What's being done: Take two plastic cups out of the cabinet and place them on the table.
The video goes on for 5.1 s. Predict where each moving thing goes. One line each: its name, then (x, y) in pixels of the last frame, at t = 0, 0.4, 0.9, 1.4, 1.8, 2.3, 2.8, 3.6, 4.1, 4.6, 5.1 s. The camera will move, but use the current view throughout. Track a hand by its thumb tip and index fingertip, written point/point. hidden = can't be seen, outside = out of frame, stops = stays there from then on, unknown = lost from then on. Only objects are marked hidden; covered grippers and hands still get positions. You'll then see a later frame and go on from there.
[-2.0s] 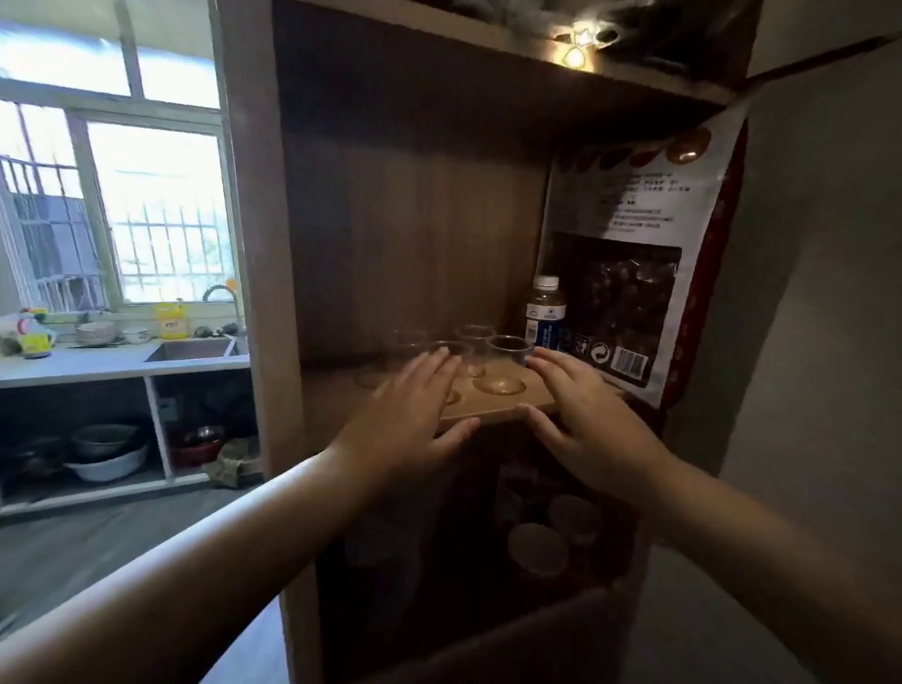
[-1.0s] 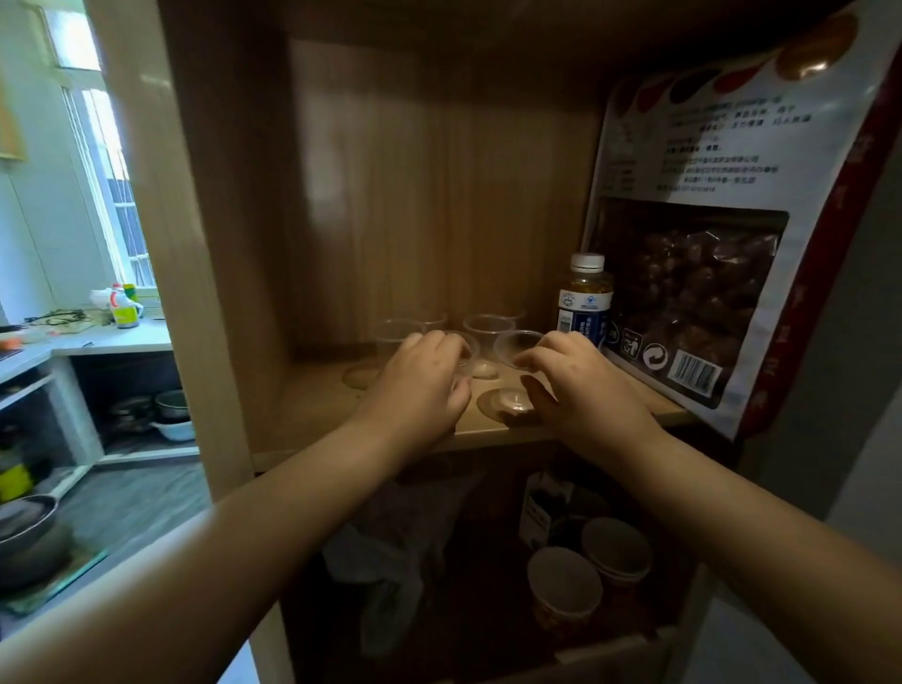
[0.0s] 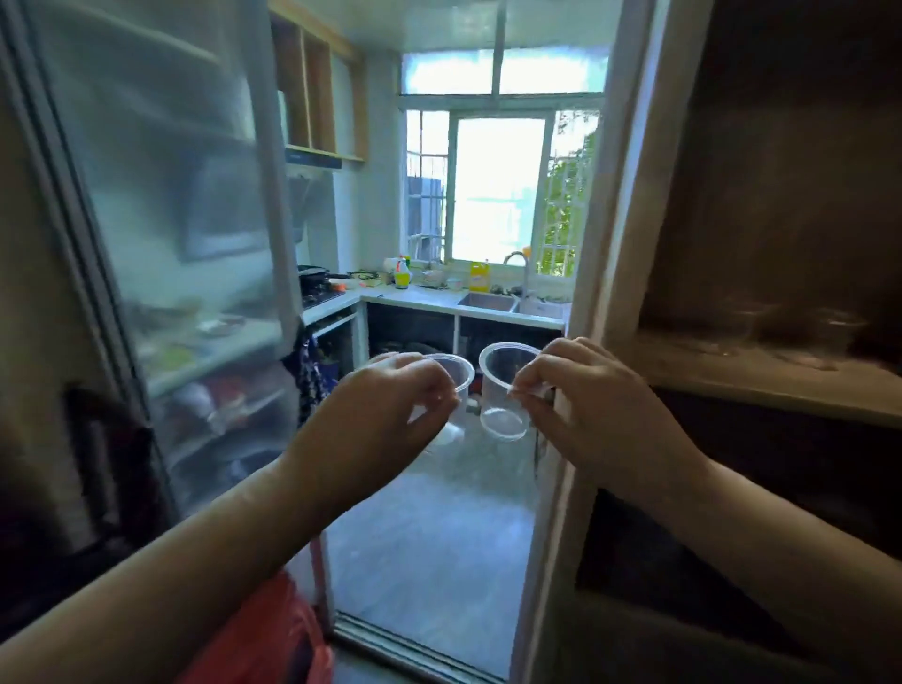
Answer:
clear plastic cup: (443, 395) outside outside outside outside outside outside outside outside outside outside
clear plastic cup: (509, 389) outside outside outside outside outside outside outside outside outside outside
left hand: (455, 398)/(445, 406) outside outside outside outside outside outside outside outside outside outside
right hand: (519, 394)/(516, 392) outside outside outside outside outside outside outside outside outside outside

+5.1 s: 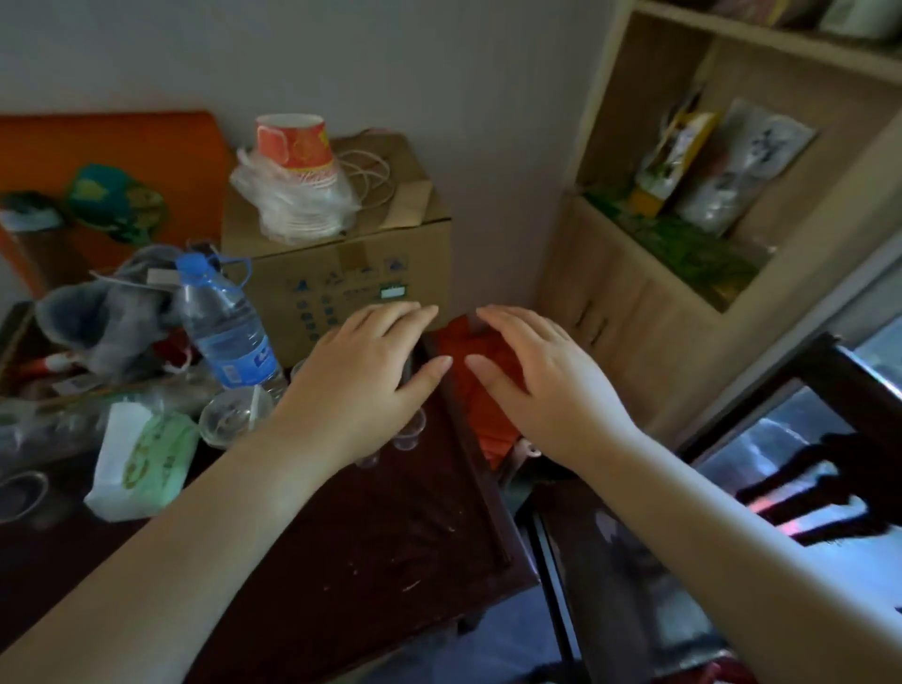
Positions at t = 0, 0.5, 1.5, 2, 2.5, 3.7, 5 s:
left hand: (453, 353)/(439, 295) outside unknown
right hand: (466, 353)/(477, 300) outside unknown

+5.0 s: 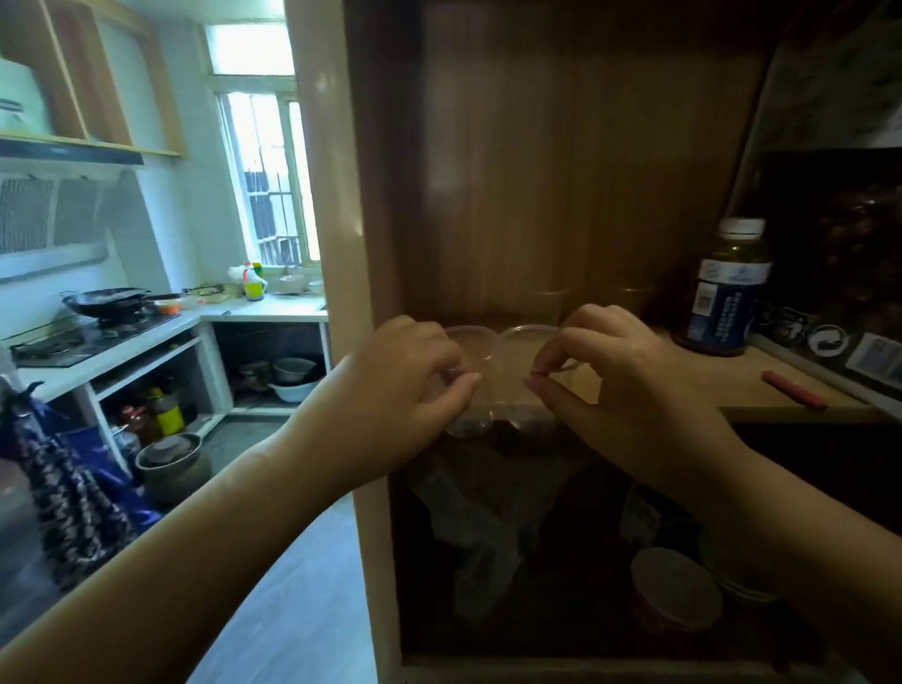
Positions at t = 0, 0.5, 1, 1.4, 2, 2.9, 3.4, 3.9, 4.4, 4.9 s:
clear plastic cup: (468, 378) (58, 533) hidden hidden hidden hidden hidden hidden hidden hidden
clear plastic cup: (531, 377) (170, 497) hidden hidden hidden hidden hidden hidden hidden hidden
left hand: (484, 373)/(463, 390) (24, 541)/(40, 569) unknown
right hand: (531, 384)/(533, 375) (127, 513)/(159, 503) unknown

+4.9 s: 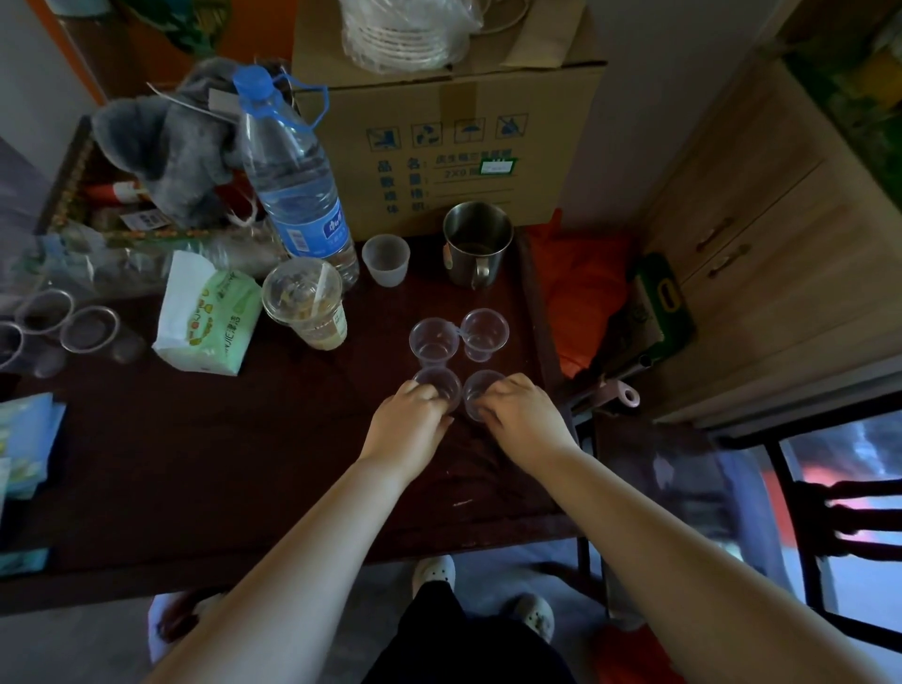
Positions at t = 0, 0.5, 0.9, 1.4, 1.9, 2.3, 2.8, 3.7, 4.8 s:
left hand: (452, 415)/(453, 402) (451, 413)/(449, 402) (462, 391)/(464, 370) outside unknown
right hand: (482, 407)/(477, 411) (482, 397)/(477, 399) (506, 385)/(497, 372) outside unknown

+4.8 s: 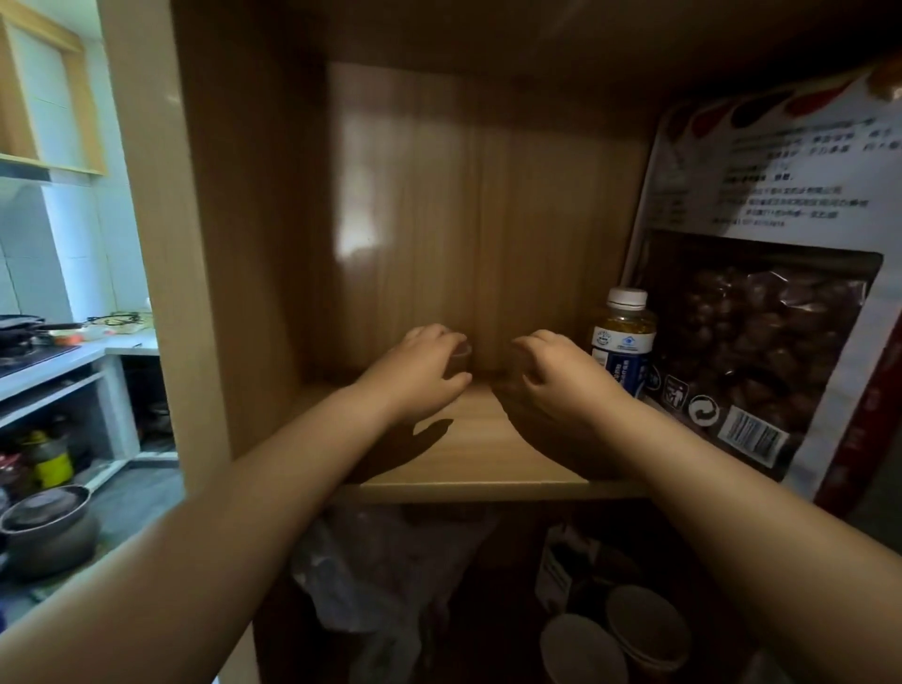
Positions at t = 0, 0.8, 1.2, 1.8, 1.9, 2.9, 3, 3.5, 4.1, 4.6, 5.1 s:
clear plastic cup: (454, 361) (452, 380) (417, 403) (46, 575) outside hidden hidden hidden hidden hidden hidden
clear plastic cup: (527, 361) (519, 380) (489, 409) (101, 606) outside hidden hidden hidden hidden hidden hidden
left hand: (473, 370)/(469, 329) (463, 374)/(467, 375) (429, 404)/(418, 410) (13, 592)/(4, 613) outside unknown
right hand: (514, 365)/(509, 331) (521, 380)/(513, 364) (497, 410)/(490, 396) (97, 636)/(124, 608) outside unknown

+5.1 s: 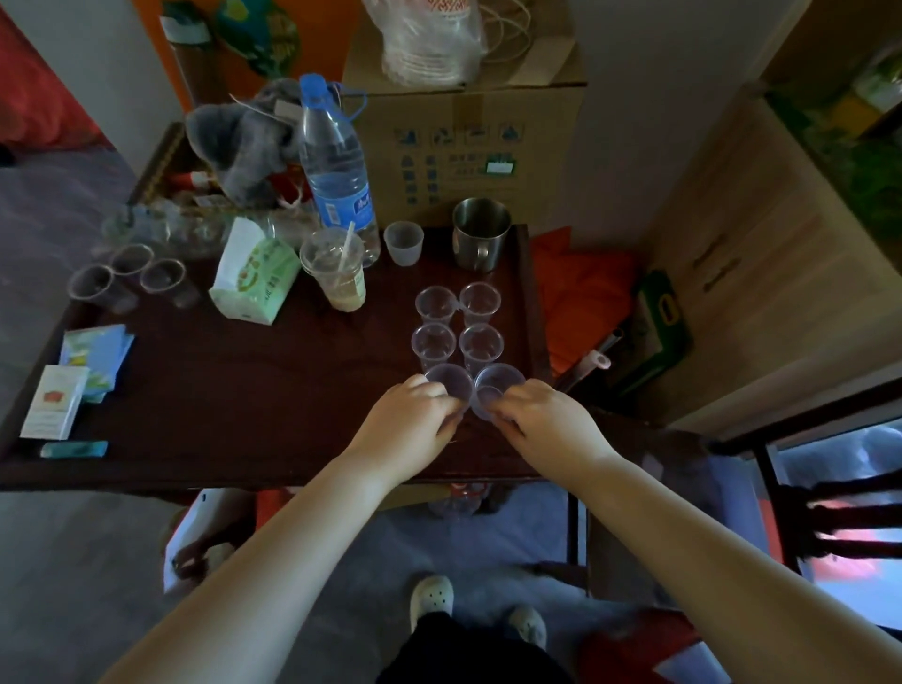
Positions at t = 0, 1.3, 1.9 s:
clear plastic cup: (496, 392) (482, 385) (478, 389)
left hand: (460, 415)/(457, 423) (446, 413)/(447, 404) (445, 412)/(447, 398)
right hand: (495, 413)/(497, 418) (484, 405)/(472, 396) (496, 406)/(485, 387)

